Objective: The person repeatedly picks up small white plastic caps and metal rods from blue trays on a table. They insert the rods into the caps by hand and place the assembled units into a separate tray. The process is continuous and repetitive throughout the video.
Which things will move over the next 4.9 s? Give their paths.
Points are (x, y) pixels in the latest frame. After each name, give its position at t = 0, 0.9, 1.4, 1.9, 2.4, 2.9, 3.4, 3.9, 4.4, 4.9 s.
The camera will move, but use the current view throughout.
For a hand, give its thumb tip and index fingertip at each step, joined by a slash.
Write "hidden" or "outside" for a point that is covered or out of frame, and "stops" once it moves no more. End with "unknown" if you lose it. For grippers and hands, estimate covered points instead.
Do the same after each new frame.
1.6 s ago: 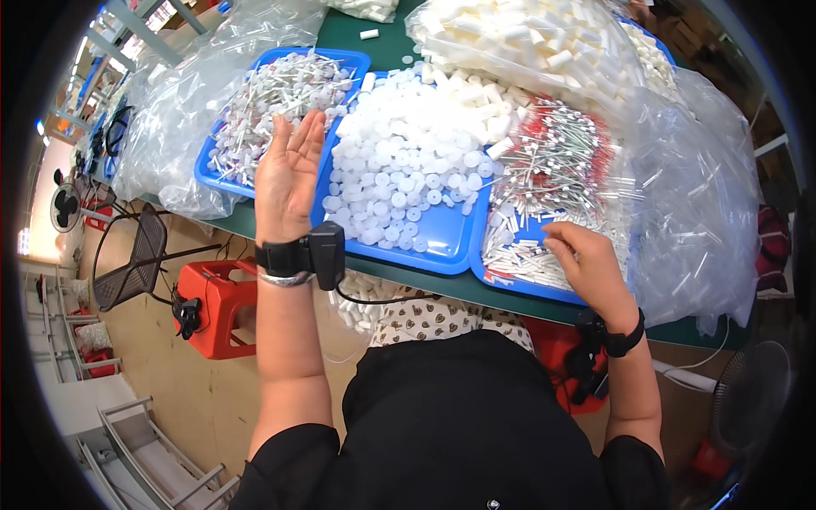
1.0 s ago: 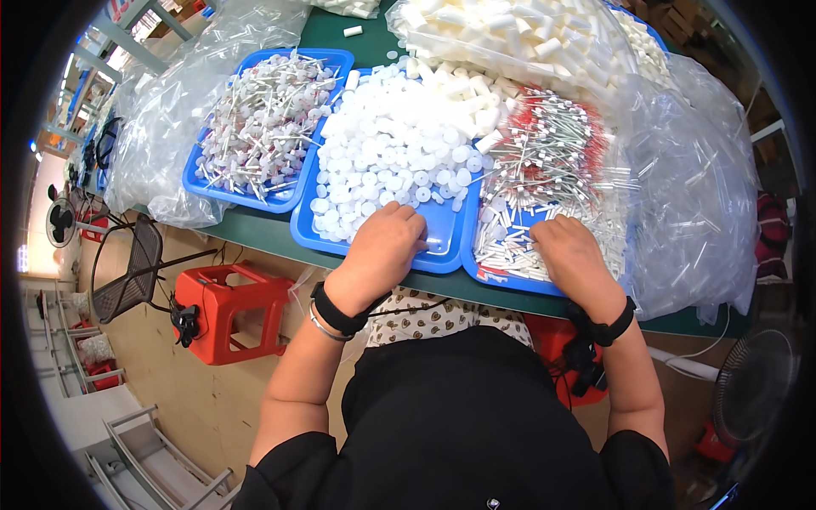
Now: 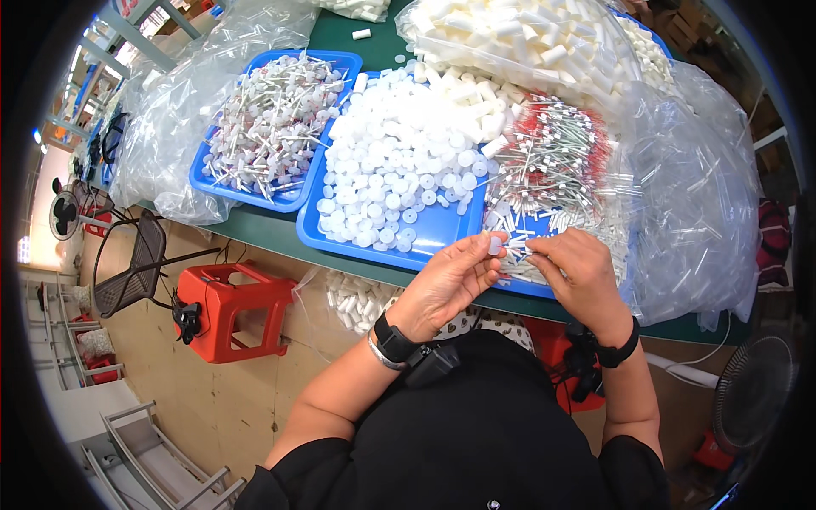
white plastic cap: (495, 245) (505, 255) (470, 227) (466, 223) (472, 227) (485, 240) (482, 240) hidden hidden hidden
thin metal rod: (520, 247) (512, 256) (485, 245) (491, 237) (497, 240) (496, 249) (497, 249) hidden hidden hidden
left hand: (482, 236)/(501, 239) (498, 251)/(515, 248) (459, 222)/(475, 221) (458, 219)/(473, 214) (462, 222)/(473, 217) (475, 241)/(489, 228) (471, 238)/(481, 228) (429, 217)/(428, 202) (419, 236)/(423, 222) (475, 223)/(491, 234)
right hand: (537, 260)/(538, 247) (520, 259)/(519, 258) (519, 263)/(522, 254) (522, 254)/(523, 249) (525, 255)/(530, 250) (509, 255)/(507, 267) (497, 257)/(500, 244) (555, 245)/(546, 239) (552, 240)/(552, 233) (551, 240)/(539, 238)

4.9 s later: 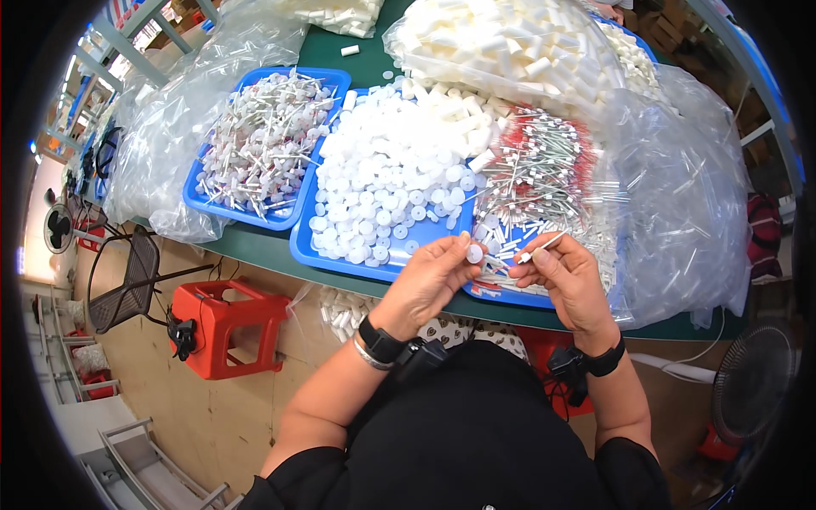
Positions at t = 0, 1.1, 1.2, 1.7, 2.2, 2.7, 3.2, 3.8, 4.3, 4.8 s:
white plastic cap: (474, 254) (499, 263) (498, 264) (498, 263) (469, 246) (468, 245) (468, 244) (474, 245) hidden hidden
thin metal rod: (542, 247) (530, 258) (527, 266) (506, 264) (489, 262) (491, 253) (493, 250) (486, 254) hidden hidden
left hand: (464, 237)/(479, 246) (490, 254)/(504, 249) (489, 254)/(504, 252) (492, 260)/(508, 257) (455, 235)/(476, 240) (457, 238)/(471, 238) (456, 235)/(468, 234) (467, 249)/(469, 234) (420, 237)/(415, 210) (423, 257)/(428, 247)
right hand: (539, 251)/(527, 249) (524, 263)/(519, 255) (518, 269)/(517, 262) (509, 267)/(505, 274) (520, 260)/(518, 258) (517, 266)/(520, 260) (524, 263)/(524, 257) (503, 255)/(500, 263) (535, 232)/(532, 209) (561, 227)/(563, 215)

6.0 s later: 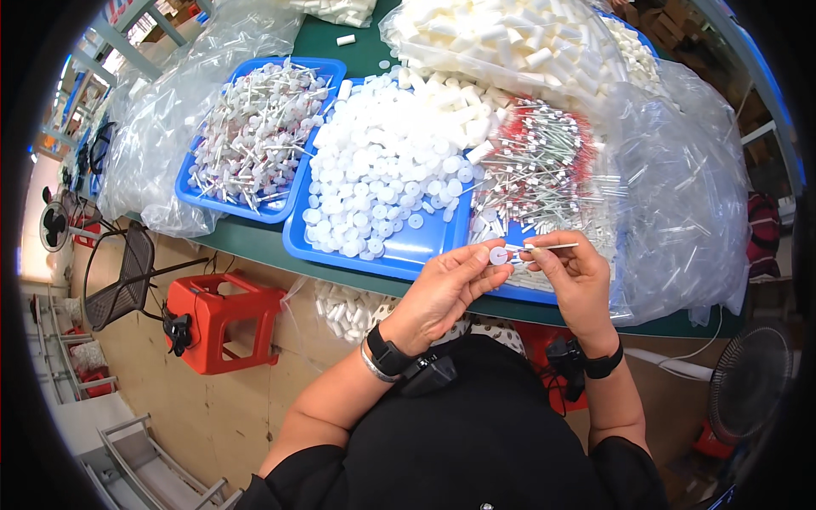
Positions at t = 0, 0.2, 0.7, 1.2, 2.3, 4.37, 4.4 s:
white plastic cap: (497, 256) (496, 257) (499, 261) (499, 259) (469, 235) hidden hidden
thin metal rod: (548, 247) (541, 260) (514, 265) (509, 261) (494, 247) hidden hidden
left hand: (484, 250)/(501, 244) (484, 254)/(499, 246) (488, 253)/(502, 248) (489, 258)/(500, 252) (459, 233)/(470, 225) (428, 239)/(434, 215) (426, 236)/(433, 213)
right hand: (539, 253)/(536, 244) (534, 261)/(532, 253) (520, 276)/(521, 266) (515, 275)/(518, 272) (522, 260)/(528, 255) (559, 236)/(565, 231) (559, 236)/(564, 230)

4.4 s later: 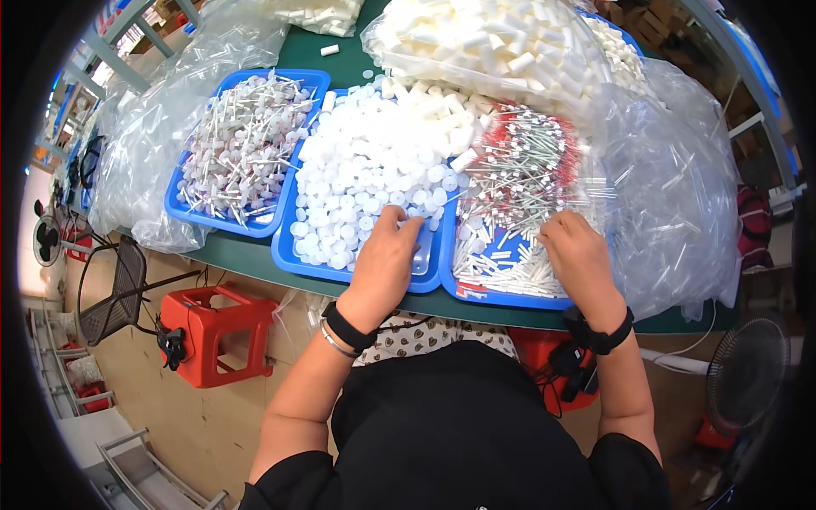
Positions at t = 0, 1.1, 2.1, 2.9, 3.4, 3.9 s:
white plastic cap: hidden (467, 262) (473, 263) (479, 262) (439, 240) (447, 247)
thin metal rod: hidden (523, 252) (510, 269) (488, 265) (462, 253) (472, 253)
left hand: (414, 246)/(419, 222) (453, 255)/(469, 249) (462, 258)/(478, 249) (470, 262)/(488, 256) (434, 237)/(449, 232) (439, 244)/(451, 234)
right hand: (546, 241)/(551, 235) (531, 250)/(525, 248) (504, 275)/(505, 265) (493, 272)/(485, 273) (515, 274)/(515, 271) (509, 267)/(505, 259)

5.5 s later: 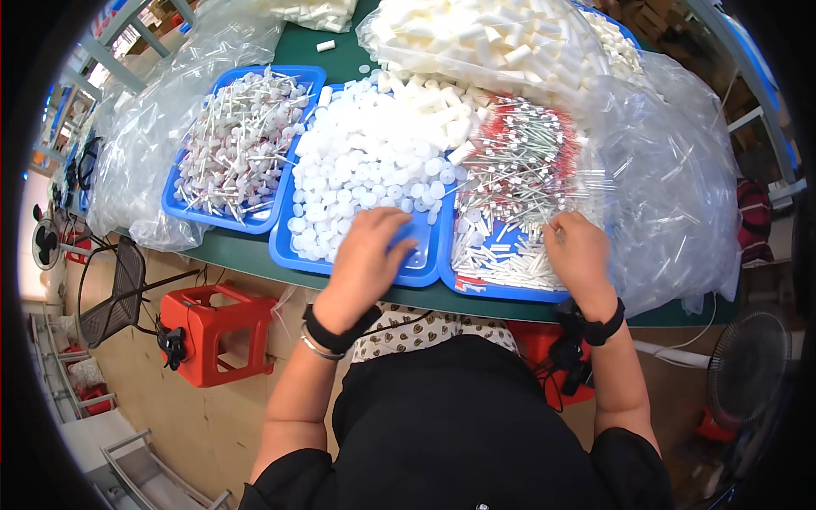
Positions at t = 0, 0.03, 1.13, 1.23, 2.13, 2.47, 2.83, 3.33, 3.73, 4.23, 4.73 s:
white plastic cap: hidden hidden (460, 255) (460, 255) (474, 263) (477, 260) (432, 233) (445, 242) (446, 240) (469, 255) hidden
thin metal rod: hidden hidden (499, 268) (502, 267) (487, 266) (485, 263) (455, 245) (468, 253) (471, 250) (480, 260) hidden
left hand: (401, 237)/(400, 211) (412, 247)/(415, 221) (447, 249)/(461, 241) (447, 247)/(461, 242) (463, 260)/(475, 252) (470, 262)/(486, 254) (424, 232)/(438, 224) (436, 240)/(447, 230) (436, 238)/(448, 228) (463, 258)/(474, 238) (265, 157)/(232, 134)
right hand: (547, 229)/(557, 228) (548, 231)/(558, 231) (514, 272)/(519, 268) (515, 271)/(520, 267) (499, 276)/(502, 268) (492, 271)/(487, 264) (519, 259)/(521, 247) (502, 270)/(507, 263) (501, 268)/(505, 261) (488, 261)/(484, 281) (556, 231)/(556, 224)

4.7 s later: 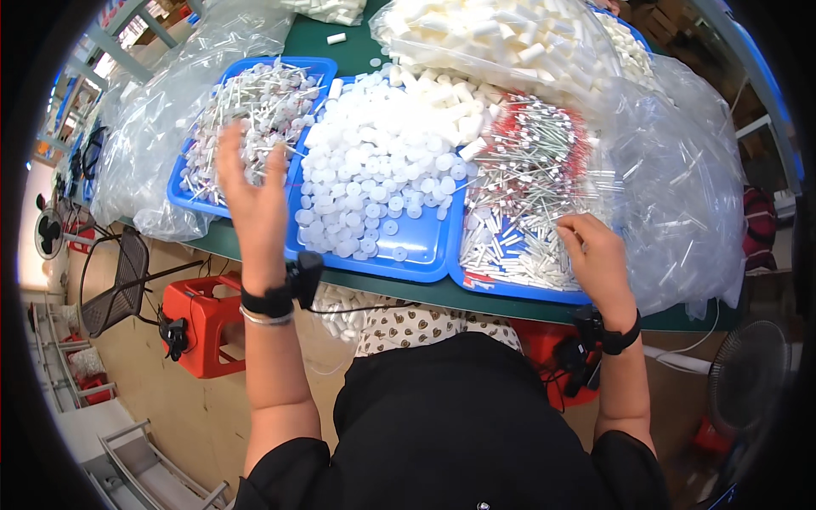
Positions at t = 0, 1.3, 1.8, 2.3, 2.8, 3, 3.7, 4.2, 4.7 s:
white plastic cap: hidden (481, 261) (489, 264) (491, 262) (448, 234) (457, 240) (457, 242) (478, 255) hidden
thin metal rod: hidden (535, 250) (504, 268) (498, 264) (470, 245) (481, 249) (486, 251) (491, 261) hidden
left hand: (276, 146)/(243, 122) (465, 249)/(486, 256) (477, 257)/(491, 255) (480, 262)/(496, 257) (438, 234)/(453, 226) (449, 238)/(462, 228) (450, 242)/(464, 230) (473, 262)/(487, 238) (257, 141)/(222, 124)
right hand: (566, 231)/(566, 224) (528, 256)/(526, 249) (510, 277)/(513, 267) (502, 274)/(501, 268) (526, 272)/(527, 269) (526, 269)/(528, 269) (521, 269)/(526, 261) (507, 262)/(498, 283) (551, 233)/(547, 227)

